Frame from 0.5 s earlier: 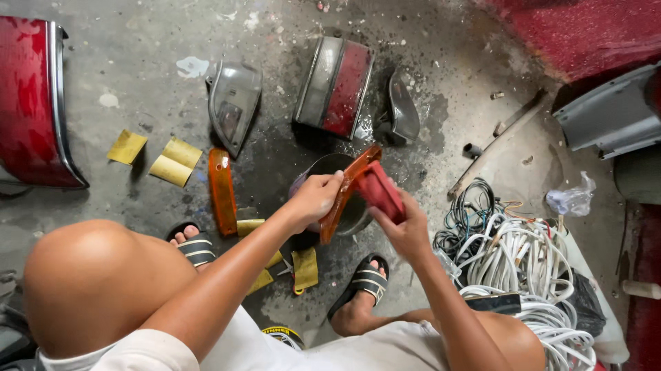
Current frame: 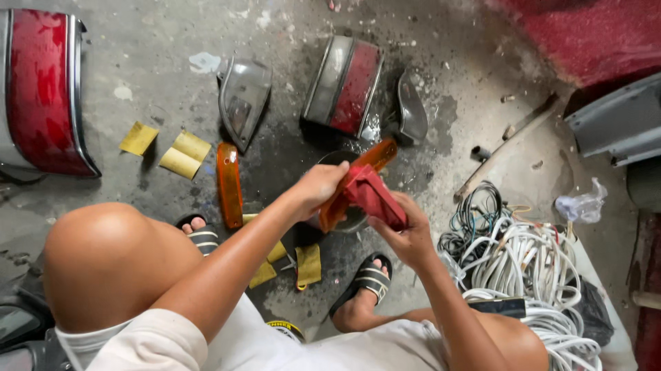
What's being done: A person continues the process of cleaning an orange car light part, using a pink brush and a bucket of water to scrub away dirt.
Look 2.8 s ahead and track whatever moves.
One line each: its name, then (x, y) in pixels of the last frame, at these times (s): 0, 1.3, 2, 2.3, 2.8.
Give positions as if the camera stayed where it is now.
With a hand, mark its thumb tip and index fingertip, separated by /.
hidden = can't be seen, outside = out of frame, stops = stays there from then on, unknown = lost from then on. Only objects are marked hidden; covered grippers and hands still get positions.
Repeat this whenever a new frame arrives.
pink scrub brush: (377, 198) (372, 206) (383, 199) (394, 185) (395, 181)
left hand: (349, 167)/(356, 183) (357, 175)/(359, 181) stops
right hand: (364, 220)/(376, 198) (359, 231)/(370, 209) (365, 224)/(377, 207) (379, 204)/(389, 193) (379, 204)/(390, 191)

